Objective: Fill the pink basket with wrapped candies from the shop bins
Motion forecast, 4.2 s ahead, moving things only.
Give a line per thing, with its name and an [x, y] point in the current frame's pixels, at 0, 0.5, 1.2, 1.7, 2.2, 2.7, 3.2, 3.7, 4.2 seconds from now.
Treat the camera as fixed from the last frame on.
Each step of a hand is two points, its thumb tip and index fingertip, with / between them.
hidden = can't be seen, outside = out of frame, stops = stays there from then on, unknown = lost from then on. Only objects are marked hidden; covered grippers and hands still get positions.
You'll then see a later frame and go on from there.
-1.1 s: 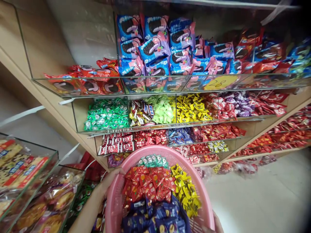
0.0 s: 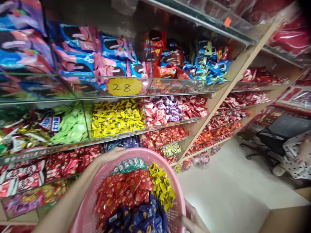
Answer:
pink plastic basket: [130, 201] [142, 187] [147, 200] [148, 201] [150, 204] [149, 196] [148, 193] [149, 200] [152, 205]
red candy packet with orange dots: hidden hidden [189, 132] [176, 146] [155, 191] [152, 195] [152, 194] [154, 194] [154, 199]
red candy packet with orange dots: hidden hidden hidden hidden hidden hidden hidden [185, 135] [148, 185]
left hand: [128, 152]/[126, 154] [134, 150]/[132, 156] [137, 152]/[132, 159] [137, 152]/[132, 159] [136, 153]/[131, 160] [137, 152]/[133, 160] [136, 152]/[133, 160] [137, 153]/[132, 161] [137, 154]/[131, 162]
right hand: [177, 219]/[169, 197] [189, 133]/[187, 130] [194, 132]/[192, 132] [185, 148]/[183, 147] [158, 184]/[157, 187] [175, 137]/[173, 140] [174, 137]/[177, 135] [183, 141]/[184, 138] [149, 194]/[141, 184]

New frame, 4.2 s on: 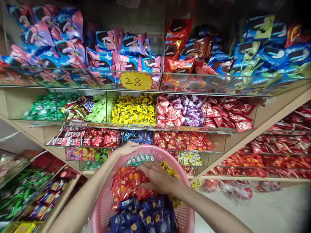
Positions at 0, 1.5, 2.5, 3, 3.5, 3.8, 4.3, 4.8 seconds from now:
pink plastic basket: [143, 197] [144, 186] [144, 200] [139, 205] [107, 201] [85, 196] [58, 195] [41, 198]
red candy packet with orange dots: [146, 193] [147, 186] [147, 190] [140, 198] [109, 199] [88, 198] [60, 196] [43, 197]
red candy packet with orange dots: hidden [195, 142] [156, 169] [110, 183] hidden hidden hidden hidden
left hand: [143, 146]/[137, 152] [142, 144]/[137, 150] [142, 147]/[137, 153] [134, 149]/[126, 154] [104, 152]/[98, 158] [84, 152]/[79, 159] [60, 151]/[57, 159] [48, 152]/[45, 159]
right hand: [141, 185]/[136, 173] [199, 133]/[197, 135] [162, 162]/[164, 161] [116, 185]/[115, 177] [106, 172]/[108, 173] [83, 167]/[87, 170] [38, 124]/[38, 126] [58, 123]/[58, 124]

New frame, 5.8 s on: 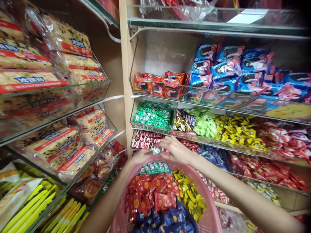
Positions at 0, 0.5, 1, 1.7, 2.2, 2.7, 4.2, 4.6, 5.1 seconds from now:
pink plastic basket: [164, 204] [163, 203] [162, 197] [159, 199] [162, 205] [163, 208] [162, 204] [162, 202] [159, 198]
red candy packet with orange dots: [165, 201] [164, 200] [163, 198] [160, 199] [163, 200] [165, 201] [164, 202] [163, 203] [159, 202]
small green and white candy: [156, 151] [151, 165] hidden hidden hidden hidden hidden hidden hidden
small green and white candy: hidden hidden hidden hidden [161, 115] [162, 152] hidden hidden hidden
left hand: [156, 153]/[149, 159] [152, 149]/[150, 158] [152, 148]/[152, 156] [149, 149]/[147, 158] [152, 150]/[151, 159] [155, 149]/[153, 158] [153, 152]/[152, 159] [151, 152]/[150, 160] [147, 152]/[147, 161]
right hand: [159, 154]/[156, 149] [152, 166]/[153, 161] [156, 136]/[157, 136] [159, 120]/[159, 116] [164, 119]/[161, 116] [164, 151]/[162, 145] [163, 139]/[162, 141] [154, 119]/[151, 119] [149, 117]/[150, 120]

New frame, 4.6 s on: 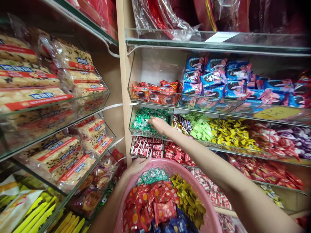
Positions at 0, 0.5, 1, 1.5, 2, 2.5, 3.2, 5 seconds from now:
pink plastic basket: [164, 210] [161, 206] [162, 207] [163, 210] [162, 207] [161, 204] [161, 204] [162, 212]
red candy packet with orange dots: [165, 211] [161, 210] [163, 209] [164, 206] [163, 205] [162, 204] [161, 205] [163, 209]
small green and white candy: hidden [147, 124] [149, 131] [155, 168] hidden hidden hidden hidden
small green and white candy: hidden hidden hidden hidden hidden hidden [153, 125] [156, 169]
right hand: [153, 125]/[149, 125] [148, 123]/[148, 126] [151, 127]/[152, 132] [154, 163]/[159, 169] [156, 158]/[158, 165] [154, 144]/[155, 150] [149, 132]/[154, 128] [159, 168]/[157, 163]

